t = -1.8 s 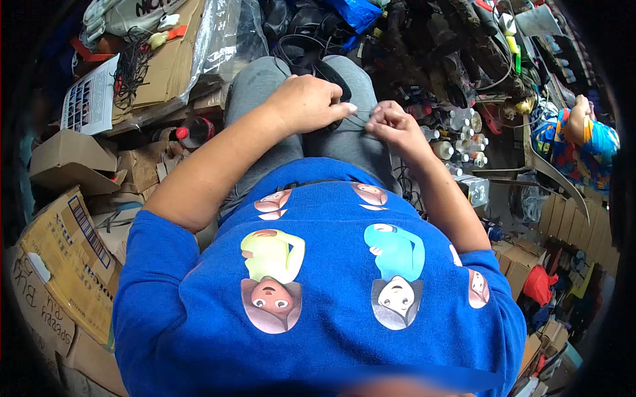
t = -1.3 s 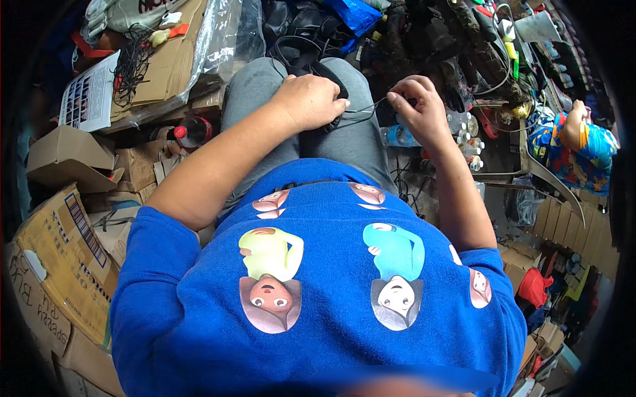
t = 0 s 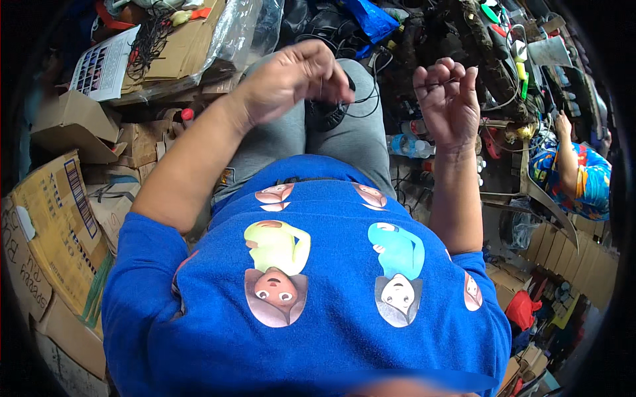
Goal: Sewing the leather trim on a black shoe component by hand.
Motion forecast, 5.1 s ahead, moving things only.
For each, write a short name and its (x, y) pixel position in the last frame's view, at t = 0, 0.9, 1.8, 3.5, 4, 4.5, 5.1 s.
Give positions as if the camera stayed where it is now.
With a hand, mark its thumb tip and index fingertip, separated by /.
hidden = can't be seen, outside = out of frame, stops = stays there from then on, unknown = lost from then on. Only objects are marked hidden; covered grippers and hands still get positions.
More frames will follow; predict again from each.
metal sewing needle: (433, 84) (359, 100) (341, 109) hidden hidden (362, 107) (358, 112)
black sewing thread: (368, 97) (360, 110) hidden (361, 118) (369, 120) (366, 117) (363, 119)
left hand: (329, 65)/(326, 79) (341, 99)/(348, 92) (331, 112)/(348, 109) (353, 102)/(348, 90) (358, 102)/(355, 98) (348, 102)/(353, 102) (344, 103)/(351, 104)
right hand: (469, 72)/(460, 73) (373, 106)/(369, 99) (364, 121)/(354, 115) (366, 125)/(376, 127) (377, 133)/(396, 144) (382, 124)/(372, 112) (383, 126)/(367, 112)

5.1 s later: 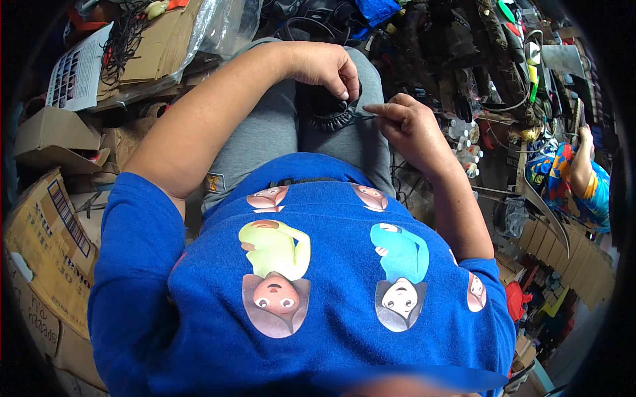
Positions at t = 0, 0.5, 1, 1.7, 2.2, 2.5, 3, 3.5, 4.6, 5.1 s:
black leather shoe upper: (329, 102) (327, 103) (328, 105) (326, 104) (333, 108) (326, 82) (324, 104) (326, 104) (332, 87) (337, 85)
metal sewing needle: hidden hidden hidden hidden hidden hidden hidden hidden (330, 93) (341, 104)
black sewing thread: (364, 117) hidden hidden hidden hidden hidden hidden hidden (245, 59) (244, 60)
left hand: (343, 100)/(351, 100) (343, 101)/(352, 101) (341, 104)/(352, 102) (337, 103)/(350, 99) (333, 106)/(346, 93) (314, 132)/(315, 124) (336, 99)/(349, 93) (338, 100)/(344, 92) (307, 96)/(318, 91) (320, 101)/(334, 100)
right hand: (385, 126)/(368, 110) (381, 122)/(366, 109) (381, 114)/(364, 103) (374, 109)/(360, 101) (374, 112)/(363, 103) (378, 112)/(362, 105) (367, 114)/(361, 106) (372, 116)/(363, 107) (376, 125)/(357, 109) (370, 115)/(355, 105)

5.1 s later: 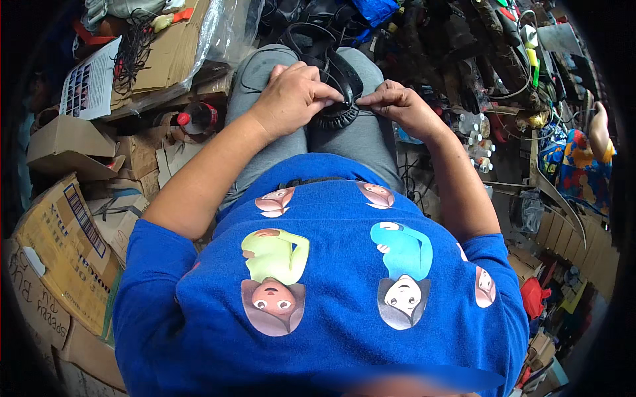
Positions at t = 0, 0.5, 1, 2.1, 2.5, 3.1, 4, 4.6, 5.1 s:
black leather shoe upper: (339, 83) (336, 84) (344, 78) (338, 74) (309, 85) (316, 70) (327, 81) (331, 106) (330, 105)
metal sewing needle: (353, 103) (348, 101) hidden hidden hidden (311, 106) hidden hidden hidden
black sewing thread: (248, 66) (252, 62) (274, 55) (279, 60) (348, 89) (315, 94) (297, 98) (247, 72) (244, 72)
left hand: (324, 101)/(338, 98) (322, 103)/(331, 93) (337, 107)/(337, 102) (328, 102)/(332, 99) (252, 102)/(259, 96) (283, 109)/(291, 103) (135, 126)/(130, 122) (338, 104)/(338, 94) (336, 104)/(345, 101)
right hand: (375, 112)/(359, 102) (367, 112)/(359, 101) (357, 110)/(358, 107) (368, 106)/(367, 101) (432, 109)/(429, 111) (329, 108)/(335, 93) (473, 135)/(475, 128) (370, 101)/(362, 91) (365, 114)/(358, 104)

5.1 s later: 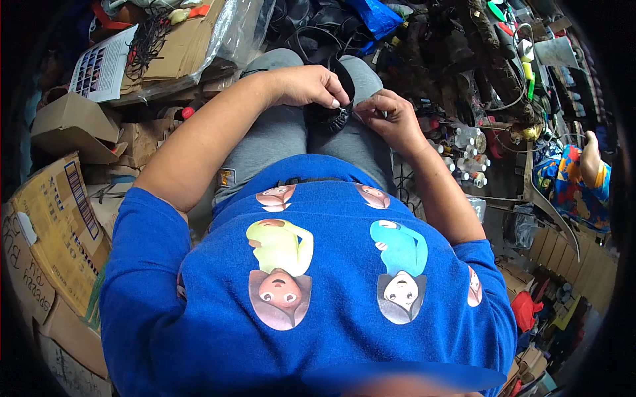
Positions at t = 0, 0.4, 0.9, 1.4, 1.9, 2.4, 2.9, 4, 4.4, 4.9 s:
black leather shoe upper: (331, 109) (332, 111) (333, 92) (329, 91) (329, 91) (329, 81) (337, 81) (336, 82) (335, 100) (332, 101)
metal sewing needle: (349, 110) (347, 111) hidden hidden hidden hidden hidden hidden (381, 110) (361, 105)
black sewing thread: (252, 71) (301, 86) (362, 111) (367, 112) (365, 110) (290, 89) (320, 83) (275, 78) (368, 105) hidden
left hand: (337, 108)/(345, 107) (330, 110)/(345, 108) (313, 112)/(315, 90) (225, 38)/(235, 54) (183, 67)/(184, 49) (298, 49)/(285, 40) (328, 46)/(318, 39) (334, 135)/(334, 115) (341, 99)/(345, 88) (350, 99)/(355, 95)
right hand: (363, 119)/(357, 110) (366, 120)/(356, 115) (385, 111)/(380, 107) (404, 129)/(412, 133) (421, 90)/(425, 65) (345, 107)/(361, 109) (345, 107)/(355, 117) (358, 104)/(371, 109) (391, 121)/(393, 121) (378, 113)/(371, 105)

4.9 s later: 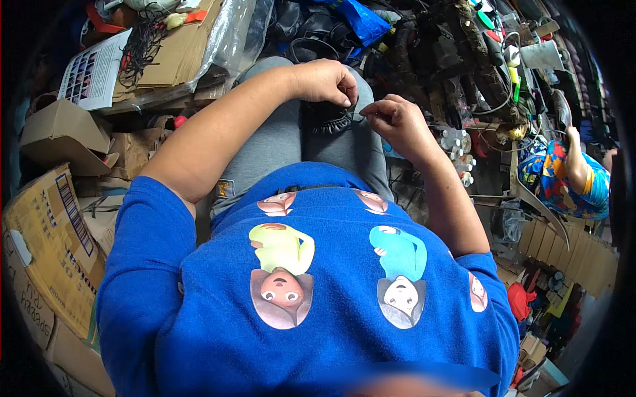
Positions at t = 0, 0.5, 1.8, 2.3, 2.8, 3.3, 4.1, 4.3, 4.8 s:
black leather shoe upper: (330, 110) (328, 109) (326, 108) (330, 92) (335, 92) (336, 90) (337, 89) stops
metal sewing needle: hidden hidden hidden (321, 117) (338, 112) (338, 111) (338, 111) hidden hidden
metal sewing needle: (356, 113) (352, 113) (350, 111) (342, 109) (347, 114) (347, 113) (349, 112) hidden hidden
black sewing thread: hidden hidden hidden (264, 70) (256, 74) (257, 70) (268, 63) (298, 79) (358, 118)
left hand: (346, 107)/(349, 104) (342, 105)/(349, 106) (335, 110)/(346, 106) (307, 116)/(316, 110) (324, 113)/(331, 111) (320, 111)/(329, 110) (331, 114)/(327, 109) (338, 115)/(336, 111) (331, 109)/(333, 106)
right hand: (373, 121)/(366, 113) (366, 118)/(359, 110) (357, 116)/(353, 111) (365, 130)/(353, 118) (372, 122)/(353, 112) (365, 121)/(352, 112) (355, 119)/(349, 109) (351, 118)/(352, 115) (368, 125)/(371, 124)

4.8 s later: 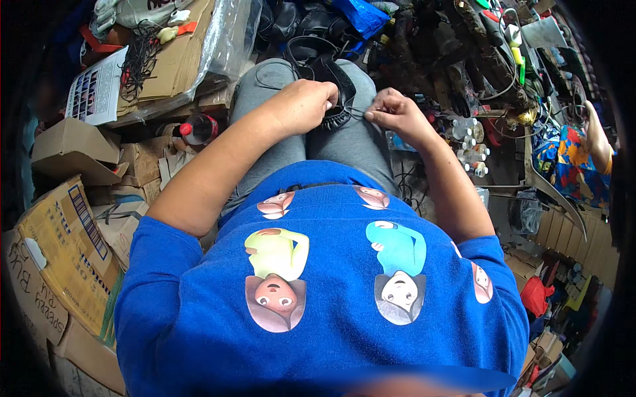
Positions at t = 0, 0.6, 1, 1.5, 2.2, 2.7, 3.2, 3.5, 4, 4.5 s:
black leather shoe upper: (337, 85) (334, 81) (327, 91) (327, 91) (327, 111) (324, 108) (325, 110) (324, 113) (330, 103) (319, 94)
metal sewing needle: hidden hidden hidden (362, 60) (368, 97) (346, 106) (347, 109) (346, 110) hidden hidden
black sewing thread: (358, 112) (364, 105) (315, 94) (334, 98) (360, 105) (287, 109) (288, 110) (288, 110) (344, 113) (362, 113)
left hand: (329, 106)/(331, 102) (324, 109)/(329, 106) (269, 107)/(281, 102) (317, 104)/(317, 116) (329, 102)/(342, 91) (335, 106)/(340, 103) (336, 108)/(343, 106) (330, 110)/(344, 109) (324, 101)/(324, 84) (226, 39)/(239, 51)
right hand: (369, 119)/(373, 117) (381, 103)/(382, 96) (383, 114)/(381, 110) (376, 74)/(366, 91) (379, 109)/(371, 95) (361, 113)/(355, 105) (362, 118)/(356, 109) (363, 123)/(353, 115) (362, 117)/(362, 116) (400, 138)/(406, 143)

